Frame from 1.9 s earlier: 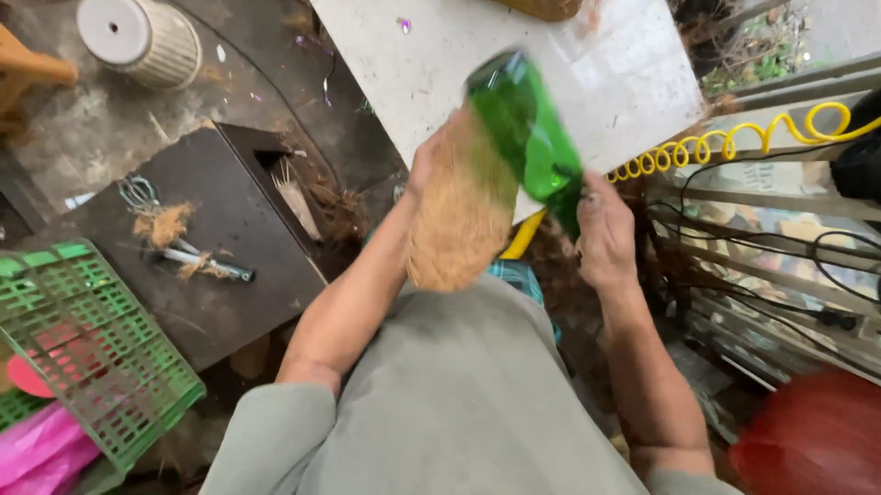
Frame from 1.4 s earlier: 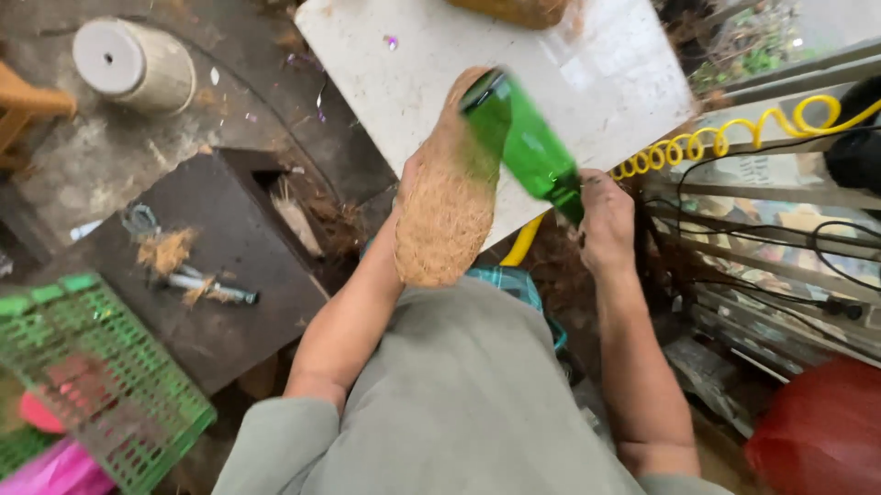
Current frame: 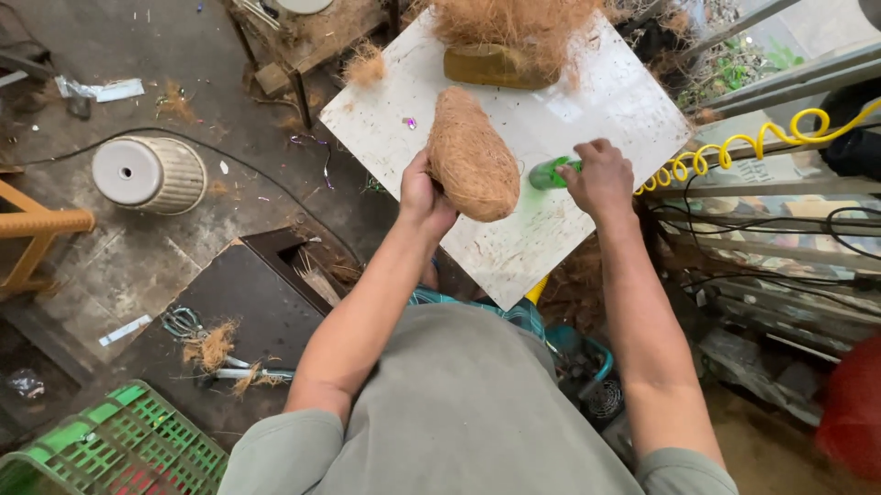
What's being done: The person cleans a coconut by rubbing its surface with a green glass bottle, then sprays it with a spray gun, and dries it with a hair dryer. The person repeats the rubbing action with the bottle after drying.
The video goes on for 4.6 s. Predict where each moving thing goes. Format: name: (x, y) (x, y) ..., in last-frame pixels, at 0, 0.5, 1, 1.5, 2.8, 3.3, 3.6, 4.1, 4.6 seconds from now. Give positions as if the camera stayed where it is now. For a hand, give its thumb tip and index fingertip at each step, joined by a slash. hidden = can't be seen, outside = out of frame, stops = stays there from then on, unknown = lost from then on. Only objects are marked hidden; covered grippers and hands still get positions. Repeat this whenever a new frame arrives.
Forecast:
shoe last covered in coconut fiber: (471, 155) (499, 142) (547, 151) (518, 256) (552, 296) (554, 313) (570, 297) (544, 273) (535, 259)
green glass bottle: (553, 173) (559, 173) (564, 174) (570, 174) (570, 174) (570, 174) (570, 174) (570, 174) (602, 197)
left hand: (434, 141)/(453, 137) (436, 136)/(463, 138) (484, 179)/(482, 135) (518, 168)/(532, 158) (553, 216)/(564, 200) (560, 217)/(569, 198) (582, 233)/(577, 247) (509, 239)/(567, 268) (510, 230)/(566, 249)
right hand: (562, 167)/(576, 149) (519, 160)/(522, 132) (605, 126)/(594, 122) (575, 210)/(549, 194) (595, 241)/(598, 183) (565, 236)/(591, 185) (675, 239)/(665, 197) (602, 148)/(606, 127) (613, 243)/(619, 205)

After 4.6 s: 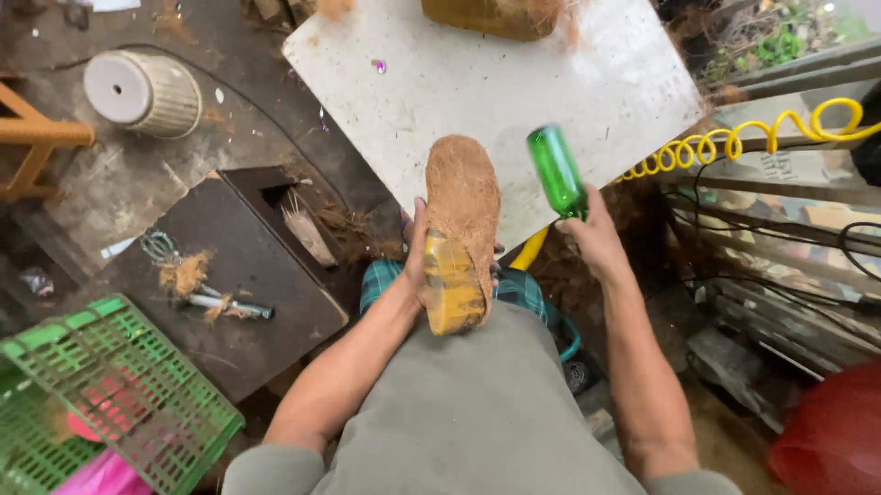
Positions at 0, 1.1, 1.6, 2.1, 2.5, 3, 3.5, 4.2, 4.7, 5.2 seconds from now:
shoe last covered in coconut fiber: (458, 231) (513, 244) (523, 250) (525, 253) (514, 246) (527, 244) (516, 242) (515, 202) (507, 187) (521, 185)
green glass bottle: (557, 173) (581, 158) (602, 149) (577, 172) (598, 147) (514, 207) (521, 185) (632, 169) (619, 161) (620, 158)
left hand: (431, 196)/(497, 225) (495, 198)/(527, 218) (546, 270)/(531, 197) (554, 278)/(523, 193) (496, 218)/(524, 218) (543, 251)/(526, 224) (489, 190)/(552, 226) (480, 180)/(537, 187) (481, 170)/(543, 173) (475, 169)/(539, 166)
right hand: (560, 226)/(578, 184) (595, 232)/(640, 146) (627, 230)/(663, 135) (610, 240)/(627, 153) (637, 222)/(657, 148) (575, 274)/(562, 216) (564, 272)/(559, 232) (639, 254)/(688, 193) (644, 249)/(663, 184) (619, 256)/(666, 201)

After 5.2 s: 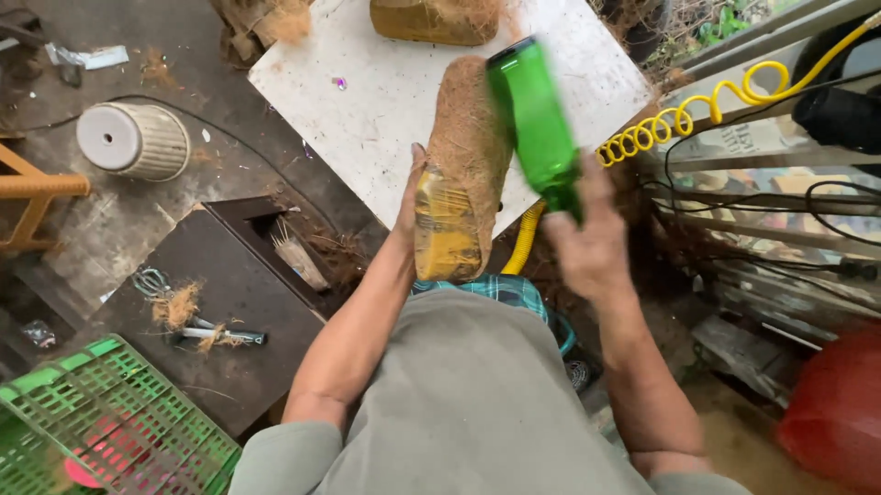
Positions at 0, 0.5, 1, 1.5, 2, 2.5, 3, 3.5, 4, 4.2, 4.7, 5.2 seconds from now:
shoe last covered in coconut fiber: (461, 170) (436, 139) (449, 158) (433, 126) (408, 123) (438, 117) (427, 195) (417, 211) (413, 201) (408, 198) (408, 197) (405, 207)
green glass bottle: (537, 127) (550, 141) (579, 86) (609, 64) (459, 93) (658, 18) (526, 67) (424, 159) (451, 102) (490, 85) (498, 80) (500, 77)
left hand: (415, 159)/(476, 151) (405, 147)/(401, 123) (324, 146)/(375, 116) (357, 155)/(357, 145) (366, 160)/(342, 126) (351, 174)/(356, 149) (393, 174)/(444, 179) (387, 168)/(437, 169) (386, 170)/(436, 168) (373, 173)/(427, 173) (376, 172)/(429, 174) (383, 186)/(428, 192)
right hand: (556, 222)/(586, 161) (531, 217)/(532, 177) (565, 162)/(564, 129) (562, 164)/(593, 133) (512, 152)/(486, 177) (565, 83)/(546, 78) (478, 122)/(491, 106) (493, 193)/(483, 185) (497, 165)/(492, 177) (526, 150)/(520, 119) (497, 165)/(541, 116) (518, 158)/(551, 89)

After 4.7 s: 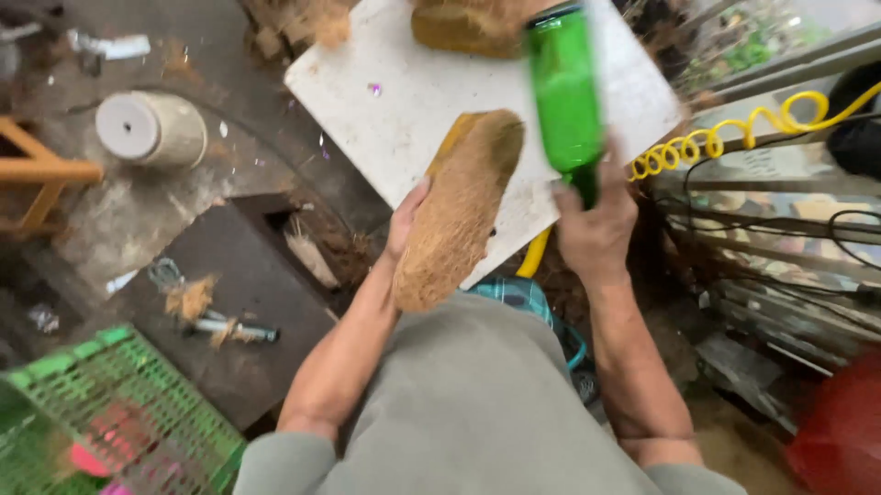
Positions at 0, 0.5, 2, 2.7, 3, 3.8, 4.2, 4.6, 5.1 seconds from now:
shoe last covered in coconut fiber: (457, 206) (455, 217) (468, 198) (477, 154) (470, 160) (474, 140) (453, 139) (429, 141) (453, 158)
green glass bottle: (567, 99) (574, 97) (610, 92) (476, 233) (552, 119) (493, 173) (455, 208) (554, 163) (563, 152)
left hand: (428, 180)/(479, 184) (434, 195)/(478, 203) (446, 180)/(486, 182) (455, 143)/(491, 138) (453, 146)/(488, 141) (440, 128)/(473, 118) (419, 143)/(460, 134) (386, 122)/(432, 104) (447, 136)/(501, 128)
right hand: (556, 182)/(609, 138) (581, 178)/(627, 114) (606, 189)/(671, 130) (535, 267)/(550, 210) (575, 209)/(575, 204) (574, 179)/(551, 203) (512, 254)/(499, 227) (550, 243)/(548, 227) (550, 227)/(550, 253)

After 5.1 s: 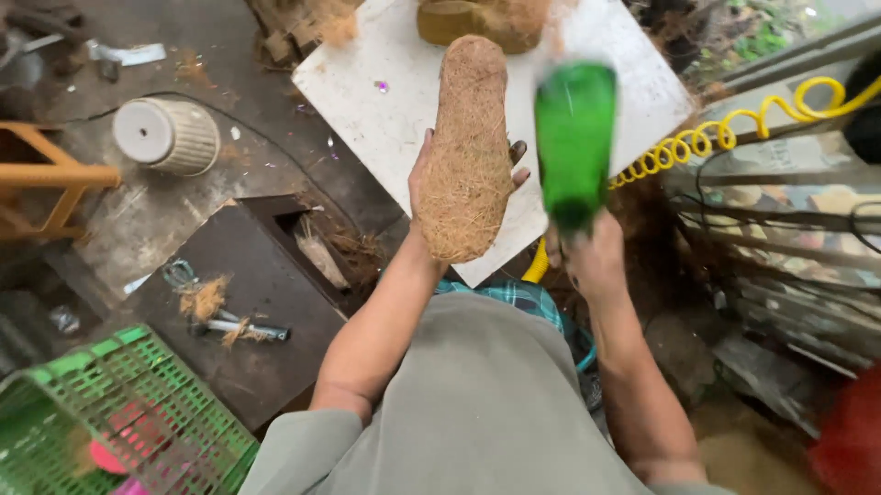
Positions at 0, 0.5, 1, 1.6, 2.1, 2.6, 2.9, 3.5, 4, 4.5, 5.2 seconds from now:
shoe last covered in coconut fiber: (465, 151) (511, 164) (496, 135) (459, 112) (414, 103) (400, 97) (420, 112) (455, 125) (447, 133) (407, 127) (444, 108)
green glass bottle: (575, 144) (615, 140) (598, 210) (514, 156) (521, 145) (487, 99) (475, 66) (457, 195) (487, 182) (552, 141) (505, 129)
left hand: (459, 129)/(513, 121) (502, 149)/(536, 139) (472, 125)/(495, 112) (430, 89)/(443, 93) (388, 87)/(390, 88) (373, 69)/(373, 63) (391, 74)/(423, 78) (439, 119)/(463, 80) (442, 120)/(471, 103) (369, 91)/(416, 88) (422, 80)/(462, 74)
right hand: (562, 219)/(562, 246) (665, 197)/(611, 203) (637, 281)/(633, 208) (575, 202)/(560, 228) (531, 173)/(556, 168) (517, 156)/(532, 136) (518, 125)/(495, 142) (533, 199)/(517, 179) (569, 191)/(548, 186) (570, 172)/(589, 176) (500, 137)/(509, 117)

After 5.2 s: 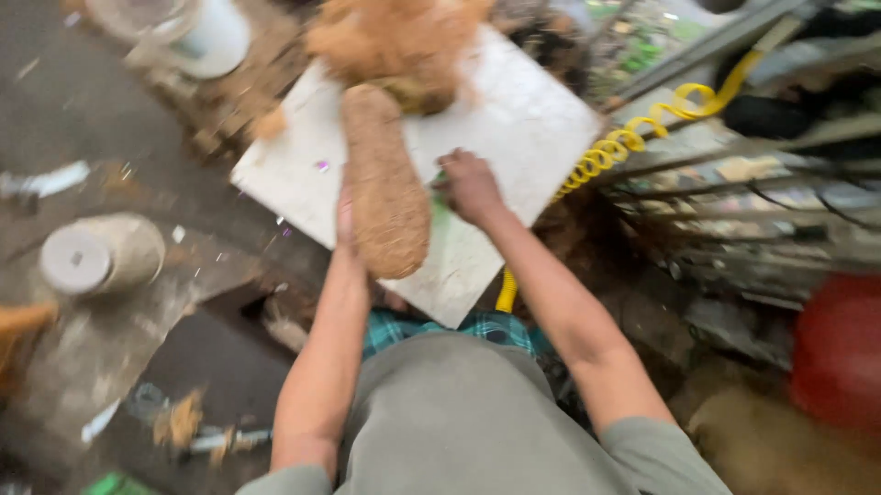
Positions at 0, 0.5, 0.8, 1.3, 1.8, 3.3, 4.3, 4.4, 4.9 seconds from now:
shoe last covered in coconut fiber: (383, 182) (444, 138) (518, 102) (557, 85) (555, 41) (580, 69) (575, 71) (571, 66) (574, 82)
green glass bottle: (442, 182) hidden hidden hidden (463, 173) stops
metal spray gun with yellow coiled hose: hidden outside outside outside (740, 182) (710, 188) (709, 164) (708, 170) (713, 160)
left hand: (356, 163)/(391, 148) (397, 108)/(456, 104) (485, 87)/(512, 91) (523, 84)/(540, 77) (519, 50)/(545, 39) (556, 49)/(586, 51) (556, 58)/(575, 62) (559, 58)/(575, 61) (558, 65)/(571, 69)
right hand: (439, 186)/(442, 168) outside outside outside (772, 183)/(753, 208) (735, 189)/(717, 200) (724, 161)/(720, 184) (722, 170)/(720, 192) (732, 155)/(720, 172)

